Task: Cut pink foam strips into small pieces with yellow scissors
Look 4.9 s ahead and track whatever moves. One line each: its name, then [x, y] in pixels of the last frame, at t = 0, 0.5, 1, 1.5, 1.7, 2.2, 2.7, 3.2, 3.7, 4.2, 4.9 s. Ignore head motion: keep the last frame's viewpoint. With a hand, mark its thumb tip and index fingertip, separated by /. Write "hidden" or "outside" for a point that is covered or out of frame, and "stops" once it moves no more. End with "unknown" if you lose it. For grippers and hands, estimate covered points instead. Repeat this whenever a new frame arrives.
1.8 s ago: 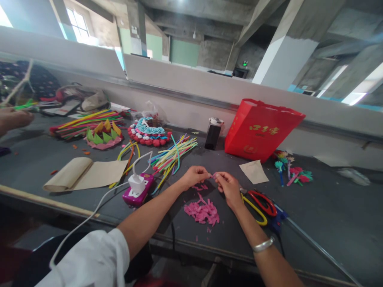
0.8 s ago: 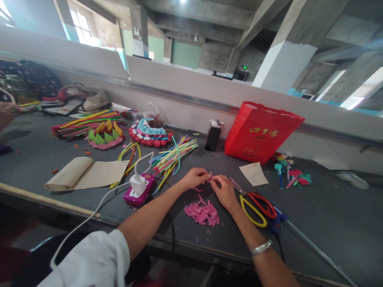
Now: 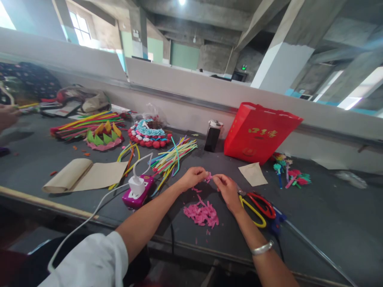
small pink foam strips: [210, 177] [212, 177] [212, 180] [212, 181] [212, 174] [211, 177] hidden hidden hidden hidden [203, 198]
left hand: [211, 173]/[206, 180] [212, 174]/[207, 179] [214, 180]/[211, 184] [213, 183]/[210, 185] [211, 177]/[208, 179] [212, 176]/[209, 178] [200, 165]/[200, 168] [198, 166]/[198, 167] [198, 181]/[200, 183] [188, 198]/[195, 196] [201, 197]/[199, 197]
right hand: [215, 177]/[212, 180] [218, 176]/[217, 181] [215, 179]/[215, 184] [216, 180]/[216, 184] [218, 176]/[215, 177] [213, 179]/[212, 182] [211, 187]/[212, 190] [201, 190]/[201, 192] [210, 183]/[208, 185] [217, 194]/[215, 196] [219, 203]/[211, 199]

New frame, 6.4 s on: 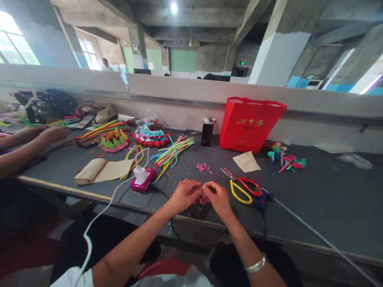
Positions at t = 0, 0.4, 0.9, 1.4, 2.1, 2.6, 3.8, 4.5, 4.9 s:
small pink foam strips: [202, 187] hidden hidden hidden [199, 158] [201, 159] hidden hidden [201, 160]
left hand: [200, 192]/[203, 192] [200, 170]/[202, 170] [205, 166]/[205, 167] [197, 158]/[197, 161] [198, 157]/[199, 158] [201, 159]/[201, 162] [194, 159]/[196, 156] [195, 159]/[197, 157] [200, 161]/[201, 163]
right hand: [204, 187]/[203, 190] [218, 182]/[217, 185] [218, 182]/[216, 186] [219, 171]/[217, 172] [206, 161]/[205, 162] [203, 161]/[202, 160] [200, 165]/[199, 166] [202, 164]/[202, 166] [204, 161]/[203, 162]

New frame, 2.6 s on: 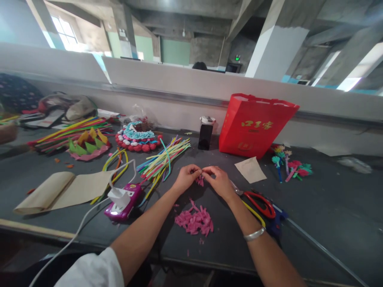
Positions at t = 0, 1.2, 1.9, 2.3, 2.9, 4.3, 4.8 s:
small pink foam strips: [201, 171] hidden hidden [202, 171] [191, 161] [197, 173] [201, 170]
left hand: [202, 171]/[201, 174] [191, 168]/[194, 165] [193, 169]/[196, 166] [200, 173]/[201, 175] [189, 163]/[191, 168] [196, 177]/[196, 178] [201, 172]/[201, 175]
right hand: [204, 174]/[202, 172] [199, 176]/[198, 177] [202, 176]/[202, 178] [204, 172]/[203, 174] [206, 175]/[205, 182] [203, 175]/[204, 180] [206, 172]/[203, 172]

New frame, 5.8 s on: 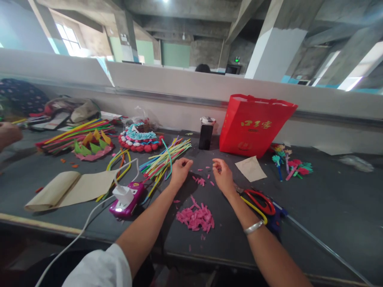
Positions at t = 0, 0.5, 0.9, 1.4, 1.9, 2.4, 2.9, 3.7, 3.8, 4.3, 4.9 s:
small pink foam strips: [192, 163] hidden hidden hidden hidden hidden hidden [199, 172] stops
left hand: [191, 161]/[191, 165] [191, 168]/[191, 168] [189, 172]/[190, 172] [189, 208]/[191, 209] [208, 215]/[210, 206] [202, 199]/[199, 189] [201, 179]/[203, 181] [202, 178]/[203, 179] [203, 178]/[203, 179] [200, 180]/[200, 183] [198, 175]/[198, 177]
right hand: [214, 167]/[212, 162] [203, 177]/[201, 175] [210, 172]/[208, 167] [208, 169]/[210, 166] unknown

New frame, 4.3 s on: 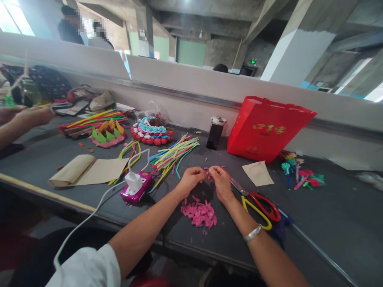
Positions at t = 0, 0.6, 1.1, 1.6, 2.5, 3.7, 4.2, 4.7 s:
small pink foam strips: [206, 169] [204, 168] [207, 169] [202, 172] [214, 188] [207, 210] [212, 210] [212, 206]
left hand: [206, 176]/[207, 179] [206, 171]/[205, 173] [206, 174]/[206, 176] [201, 171]/[203, 173] [216, 187]/[214, 189] [207, 211]/[203, 217] [212, 210]/[208, 216] [212, 207]/[209, 213]
right hand: [211, 170]/[211, 172] [222, 167]/[222, 170] [217, 168]/[219, 176] [205, 191]/[210, 200] [216, 194]/[214, 196] [216, 212]/[216, 213] [215, 210]/[213, 216] [221, 203]/[217, 202]

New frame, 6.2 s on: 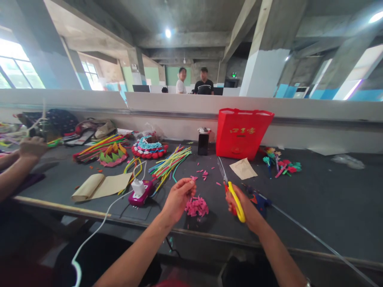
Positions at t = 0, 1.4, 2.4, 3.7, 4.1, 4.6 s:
scissors with yellow and red handles: [230, 190] [217, 211] [221, 208] [221, 195] [217, 199] [212, 211]
small pink foam strips: [194, 179] [205, 187] [204, 185] [204, 200] [205, 204] [199, 183]
left hand: [195, 182]/[193, 182] [207, 190]/[206, 192] [205, 188]/[205, 192] [205, 196]/[204, 203] [208, 204]/[206, 208] [200, 186]/[199, 190]
right hand: [227, 194]/[224, 187] [213, 218]/[216, 199] [214, 217]/[221, 200] [209, 197]/[214, 188] [207, 200]/[211, 190] [204, 211]/[208, 196]

